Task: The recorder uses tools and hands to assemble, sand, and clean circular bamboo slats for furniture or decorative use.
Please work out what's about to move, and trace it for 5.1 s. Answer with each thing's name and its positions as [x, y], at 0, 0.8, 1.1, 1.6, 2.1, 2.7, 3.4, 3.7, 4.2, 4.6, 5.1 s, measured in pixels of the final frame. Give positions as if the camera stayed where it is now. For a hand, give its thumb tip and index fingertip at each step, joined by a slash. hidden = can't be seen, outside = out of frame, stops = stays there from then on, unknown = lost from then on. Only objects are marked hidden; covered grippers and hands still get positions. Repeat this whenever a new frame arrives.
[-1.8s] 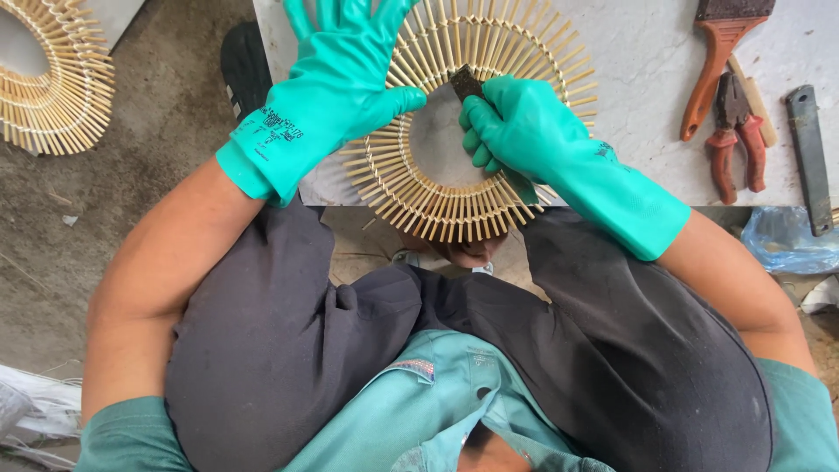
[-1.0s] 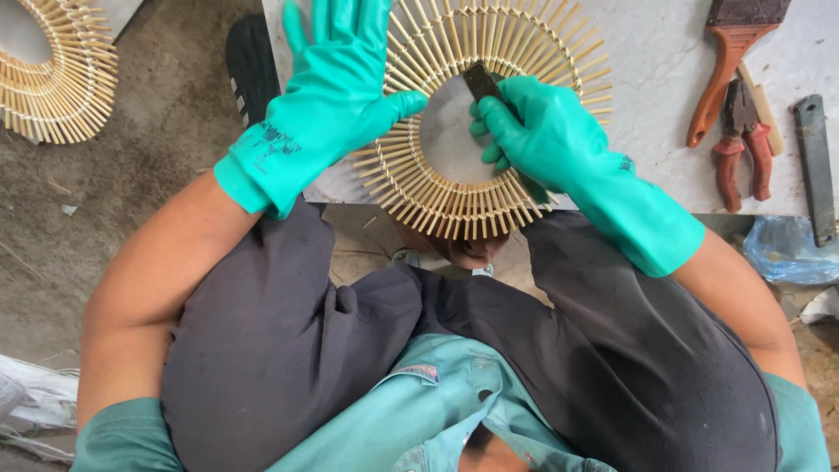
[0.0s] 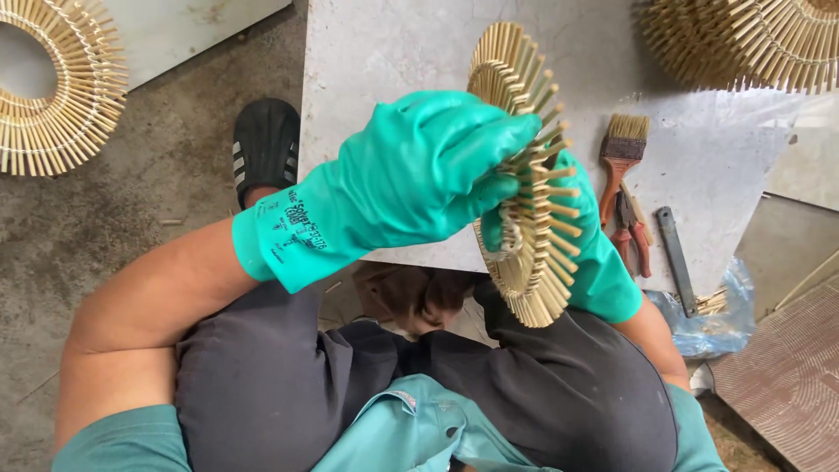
flat knife with green handle: [501, 177] [533, 166] [533, 162] [530, 163] [526, 168] stops
left hand: [511, 184]/[522, 124] [519, 199]/[525, 157] [522, 210]/[524, 154] [517, 209]/[520, 154] [518, 222]/[522, 155] [515, 228]/[516, 166] [513, 234]/[508, 160] [512, 234]/[506, 161] [508, 247]/[508, 157] [504, 240]/[506, 155] [504, 224]/[508, 147]
right hand: [556, 172]/[526, 168] [536, 203]/[505, 179] [520, 200]/[503, 181] [516, 200]/[502, 178] [516, 197]/[502, 171] [512, 196]/[498, 181] [510, 203]/[495, 181] [524, 199]/[495, 178] stops

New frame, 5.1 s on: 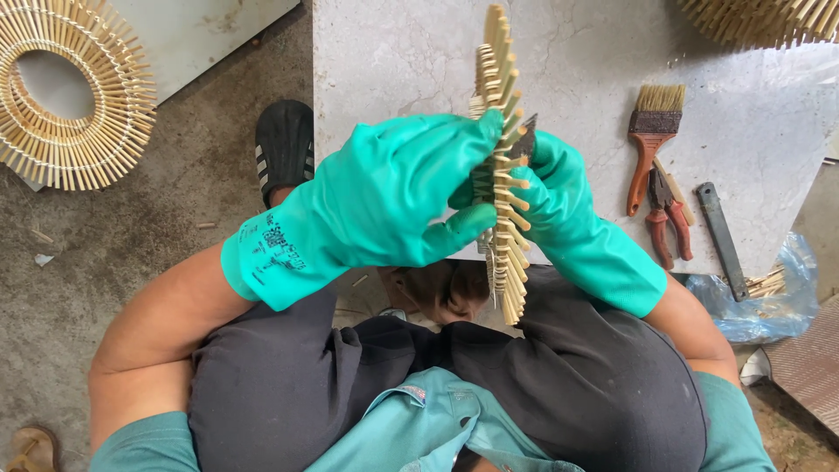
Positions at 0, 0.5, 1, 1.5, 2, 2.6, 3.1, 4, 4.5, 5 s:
circular bamboo slat frame: [502, 167] [502, 145] [423, 167] [424, 166] [424, 169] [428, 170] [431, 176] [427, 175] stops
flat knife with green handle: [522, 152] [491, 163] [466, 218] [463, 222] [462, 222] [466, 226] [469, 228] [464, 228] stops
left hand: [491, 213]/[488, 131] [424, 164]/[432, 106] [359, 94]/[374, 72] [366, 91]/[388, 73] [365, 95]/[390, 81] [363, 98]/[398, 86] [374, 90]/[381, 88] [382, 96]/[384, 100] [370, 107]/[384, 100] [361, 110]/[377, 97]
right hand: [520, 179]/[497, 159] [499, 141]/[487, 138] [441, 211]/[450, 215] [435, 211]/[443, 214] [434, 214]/[442, 215] [438, 218]/[439, 214] [440, 217]/[447, 218] [436, 218]/[443, 219] stops

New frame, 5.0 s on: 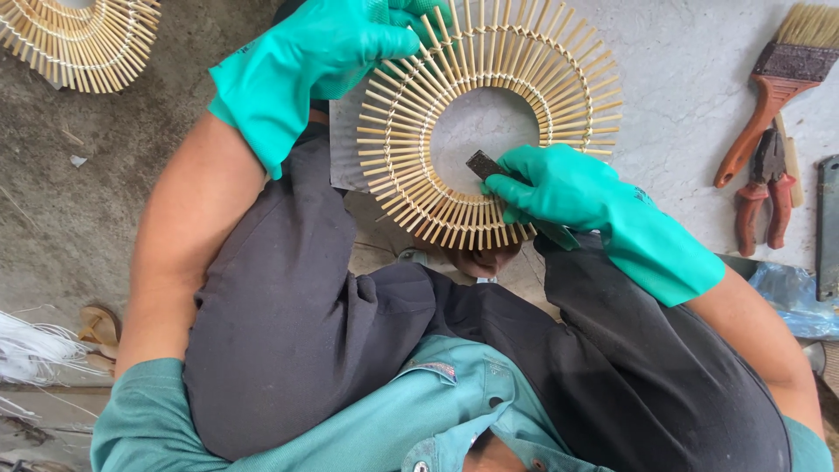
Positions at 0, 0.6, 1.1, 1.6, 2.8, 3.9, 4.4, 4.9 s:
circular bamboo slat frame: [488, 130] [488, 126] [487, 126] [492, 129] [497, 141] [511, 134] [534, 119] [594, 118]
flat knife with green handle: [523, 202] [521, 200] [520, 201] [524, 197] [543, 196] [541, 191] [534, 133] hidden
left hand: [417, 41]/[439, 21] [426, 36]/[443, 27] [417, 38]/[434, 27] [488, 98]/outside [451, 85]/outside [437, 77]/[445, 50] [451, 73]/[460, 48] outside
right hand: [493, 183]/[499, 186] [490, 181]/[502, 191] [489, 183]/[499, 189] [493, 194]/[494, 179] [517, 190]/[525, 181] [521, 173]/[516, 169] [540, 118]/[518, 109] [646, 124]/[626, 116]

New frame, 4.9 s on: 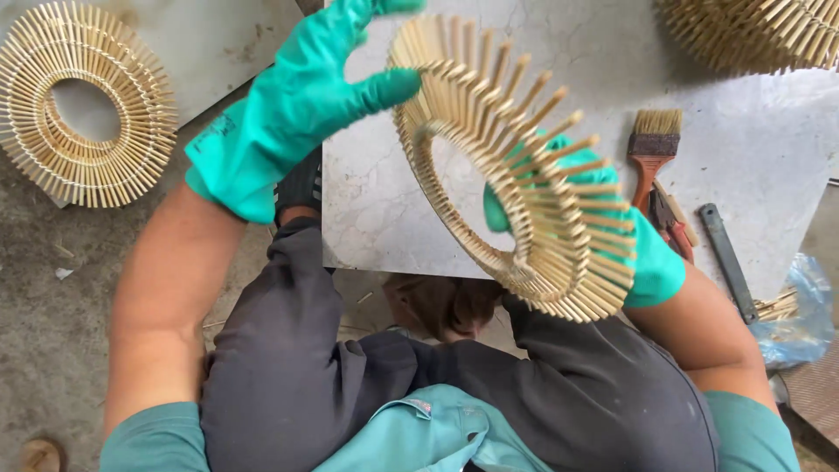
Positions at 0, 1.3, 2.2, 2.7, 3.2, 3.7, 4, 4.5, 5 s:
circular bamboo slat frame: [509, 170] [467, 177] [465, 180] [465, 179] [465, 177] [465, 174] [476, 159] stops
flat knife with green handle: hidden [621, 124] [492, 194] [488, 196] [480, 188] [507, 184] [516, 160] [474, 158] [435, 177]
left hand: [409, 90]/outside [419, 172]/[406, 159] [419, 174]/[406, 159] [418, 173]/[405, 158] [418, 174]/[406, 158] [420, 176]/[408, 162] [425, 175]/[410, 160] [432, 186]/[410, 170] [430, 184]/[414, 168]
right hand: [551, 172]/[537, 167] [619, 143]/[627, 129] [472, 171]/[501, 181] [473, 169]/[499, 182] [467, 168]/[490, 175] [494, 165]/[507, 174] [511, 151]/[500, 122] [465, 142]/[464, 116] [426, 125]/[434, 137]

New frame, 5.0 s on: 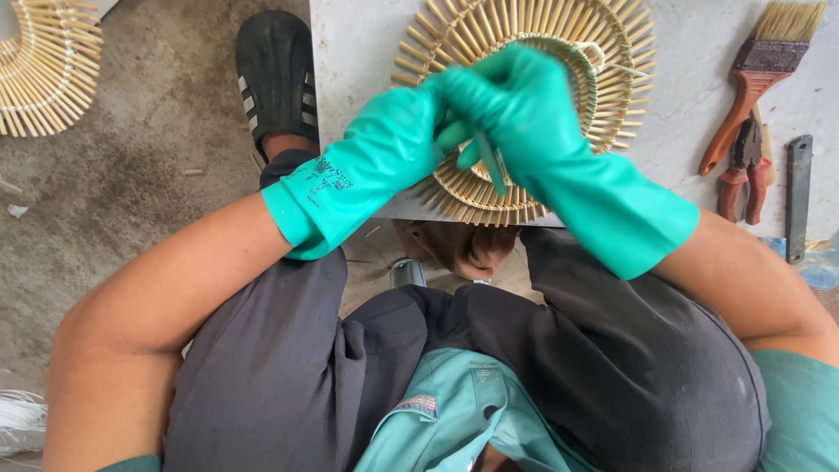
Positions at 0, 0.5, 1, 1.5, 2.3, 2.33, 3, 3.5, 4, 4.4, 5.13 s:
circular bamboo slat frame: [524, 105] [525, 105] [518, 102] [519, 99] [484, 104] [485, 104] [461, 108] [522, 103] [445, 108] [499, 64] [482, 96]
flat knife with green handle: [477, 131] [485, 144] [479, 111] [496, 134] [511, 148] [512, 148] [544, 152] [733, 85] [616, 108] [629, 114] [600, 141]
left hand: [460, 132]/[441, 110] [458, 132]/[438, 109] [454, 135]/[441, 106] [460, 130]/[436, 104] [421, 117]/[400, 95] [422, 122]/[397, 96] [405, 103]/[383, 68] [421, 95]/[401, 72] [479, 111]/[479, 105] [332, 13]/[346, 22] [353, 85]/[351, 88]
right hand: [474, 61]/[476, 75] [471, 77]/[478, 96] [483, 50]/[487, 74] [472, 98]/[477, 112] [491, 146]/[520, 155] [492, 144]/[522, 156] [536, 132]/[554, 141] [760, 50]/[735, 70] [636, 67]/[611, 87] [640, 89]/[625, 90] [598, 125]/[588, 121]

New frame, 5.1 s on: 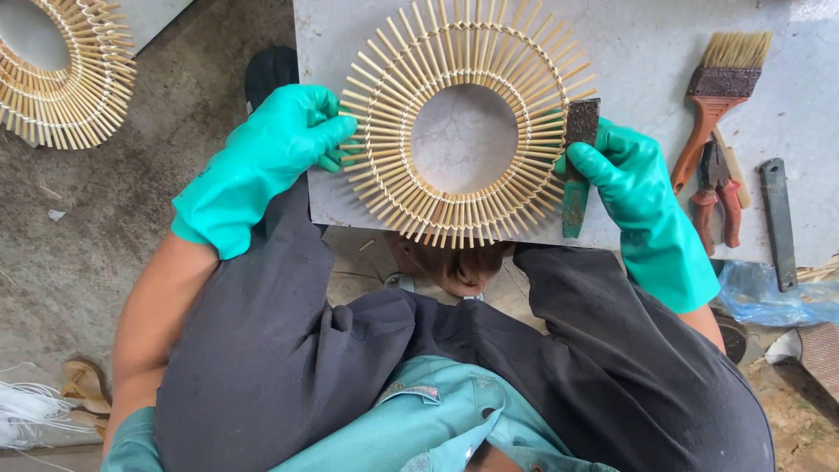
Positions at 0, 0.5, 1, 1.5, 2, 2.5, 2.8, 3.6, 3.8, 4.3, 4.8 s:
circular bamboo slat frame: [467, 128] [463, 139] [455, 149] [449, 163] [452, 162] [455, 159] [506, 130] [485, 153] [476, 150] [485, 138] [485, 139]
flat knife with green handle: [578, 167] [575, 183] [537, 177] [482, 185] [477, 171] [498, 177] [503, 151] [706, 76] [724, 95] [644, 100] [486, 158]
left hand: [351, 120]/[351, 124] [352, 133]/[345, 142] [431, 101]/[411, 39] [408, 122]/[388, 53] [412, 124]/[392, 78] [405, 116]/[381, 43] [391, 79]/[404, 50] [392, 112]/[384, 95] [388, 105]/[362, 83] [433, 133]/[417, 119] [392, 139]/[364, 130]
right hand: [574, 152]/[566, 149] [568, 169]/[566, 172] [525, 170]/[510, 139] [466, 168]/[461, 162] [459, 149]/[452, 151] [481, 155]/[471, 154] [511, 134]/[492, 130] [726, 24]/[700, 20] [753, 78]/[746, 28] [654, 93]/[634, 60] [473, 149]/[470, 112]

